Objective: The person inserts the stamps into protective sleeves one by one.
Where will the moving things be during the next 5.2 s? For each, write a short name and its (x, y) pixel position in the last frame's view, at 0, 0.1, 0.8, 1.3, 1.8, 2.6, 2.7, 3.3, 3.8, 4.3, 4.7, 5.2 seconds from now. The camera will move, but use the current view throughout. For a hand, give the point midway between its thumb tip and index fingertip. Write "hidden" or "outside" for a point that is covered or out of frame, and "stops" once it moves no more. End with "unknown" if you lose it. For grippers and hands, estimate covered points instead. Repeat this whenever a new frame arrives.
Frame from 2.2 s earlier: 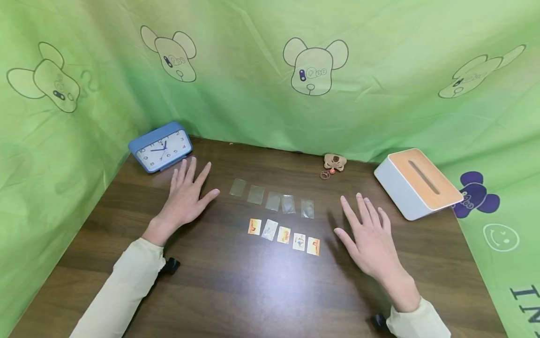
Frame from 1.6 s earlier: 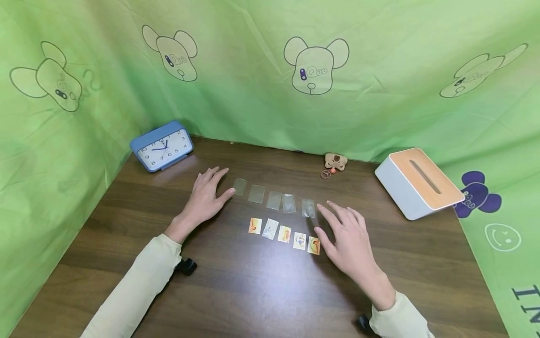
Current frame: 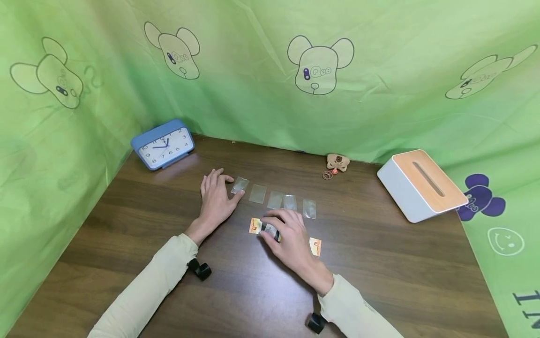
orange and yellow stamp: (255, 225) (255, 225) (256, 225) (256, 225) (254, 231) (253, 226) (253, 226) (259, 218) (271, 205) (278, 200) stops
clear plastic sleeve: (240, 186) (240, 186) (240, 185) (240, 186) (241, 185) (244, 185) (244, 185) (246, 184) (257, 196) (264, 201) stops
left hand: (239, 187) (239, 188) (240, 190) (240, 190) (240, 192) (242, 192) (242, 191) (243, 190) (254, 197) (261, 203) stops
right hand: (263, 228) (261, 227) (258, 228) (258, 228) (258, 231) (261, 224) (262, 224) (268, 218) (280, 208) (290, 203) stops

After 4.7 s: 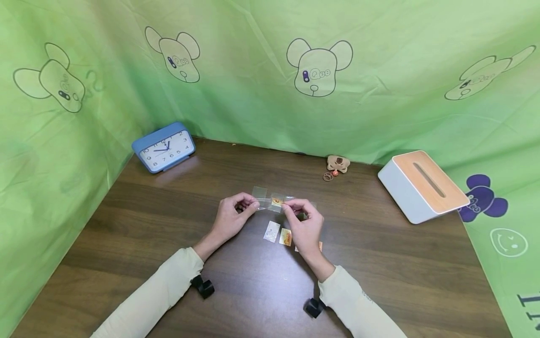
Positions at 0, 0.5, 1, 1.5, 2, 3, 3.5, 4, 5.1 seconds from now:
orange and yellow stamp: (277, 202) (276, 203) (275, 204) (275, 204) (274, 204) (273, 208) (275, 207) (272, 209) (265, 209)
left hand: (261, 205) (261, 205) (261, 205) (260, 204) (263, 204) (270, 212) (265, 207) stops

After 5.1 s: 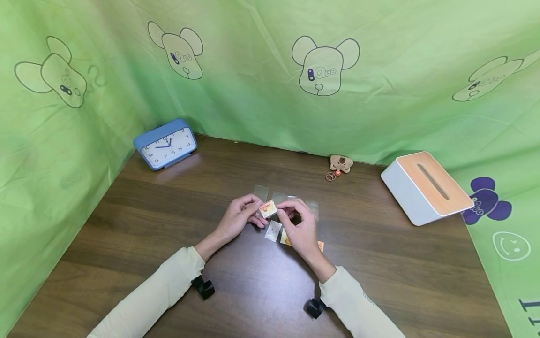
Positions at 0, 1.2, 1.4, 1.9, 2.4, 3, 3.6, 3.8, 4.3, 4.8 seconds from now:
orange and yellow stamp: (267, 208) (268, 204) (263, 198) (250, 187) (244, 186) stops
clear plastic sleeve: (267, 209) (268, 205) (262, 199) (249, 188) (243, 186) stops
left hand: (266, 206) (266, 207) (261, 201) (247, 191) (241, 188) (238, 190) (237, 188) (238, 188) (252, 192) (263, 192)
right hand: (282, 209) (284, 207) (284, 208) (279, 219) (278, 229) (278, 232) (278, 232) (278, 233) (280, 231) (280, 223)

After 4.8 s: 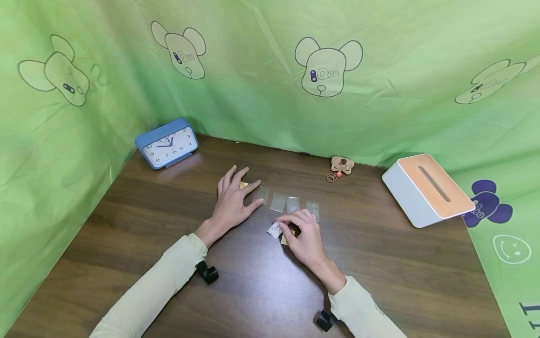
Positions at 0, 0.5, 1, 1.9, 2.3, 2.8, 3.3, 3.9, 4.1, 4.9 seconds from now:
white stamp: (275, 229) (275, 223) (276, 222) (278, 219) (279, 217) (281, 215) (288, 212) (288, 212) (286, 212) (282, 214)
clear plastic sleeve: (262, 194) (262, 194) (262, 189) (262, 191) (265, 194) (271, 202) (277, 209) (277, 212) stops
left hand: (264, 192) (264, 195) (263, 190) (262, 192) (263, 199) (267, 203) (271, 209) (273, 213) (273, 213) (278, 218)
right hand: (281, 224) (286, 221) (287, 221) (291, 219) (292, 218) (295, 217) (302, 213) (301, 212) (299, 213) (295, 214)

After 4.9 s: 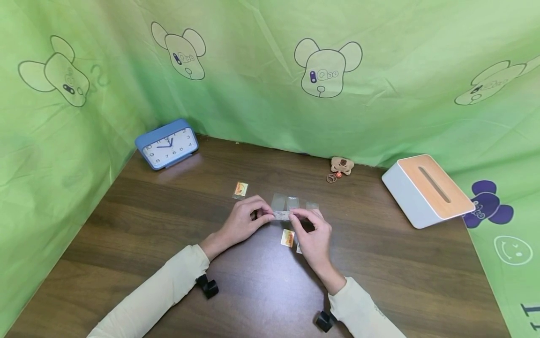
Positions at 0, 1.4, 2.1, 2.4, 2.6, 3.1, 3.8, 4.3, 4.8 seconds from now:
white stamp: (282, 215) (278, 216) (278, 217) (280, 218) (280, 219) (277, 213) (264, 197) stops
clear plastic sleeve: (280, 215) (278, 217) (277, 218) (279, 219) (279, 220) (276, 213) (264, 198) stops
left hand: (277, 218) (278, 214) (278, 214) (279, 215) (279, 216) (274, 212) (261, 198) (260, 199) (258, 194)
right hand: (295, 215) (293, 217) (291, 216) (294, 216) (294, 216) (294, 216) (293, 232) (292, 239) (292, 240)

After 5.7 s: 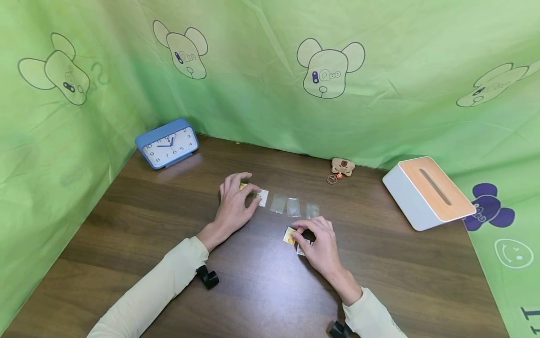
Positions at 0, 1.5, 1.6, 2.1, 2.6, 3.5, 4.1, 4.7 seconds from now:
cream stamp with orange picture: (290, 236) (291, 232) (291, 232) (295, 228) (299, 225) stops
clear plastic sleeve: (278, 204) (278, 206) (278, 206) (281, 205) (285, 207) (287, 219) (291, 224) (291, 226)
left hand: (263, 197) (280, 205) (281, 207) (284, 206) (283, 208) (284, 220) (288, 227) (289, 227)
right hand: (296, 232) (301, 229) (302, 229) (306, 226) (310, 223) (313, 223) (314, 224) (309, 225)

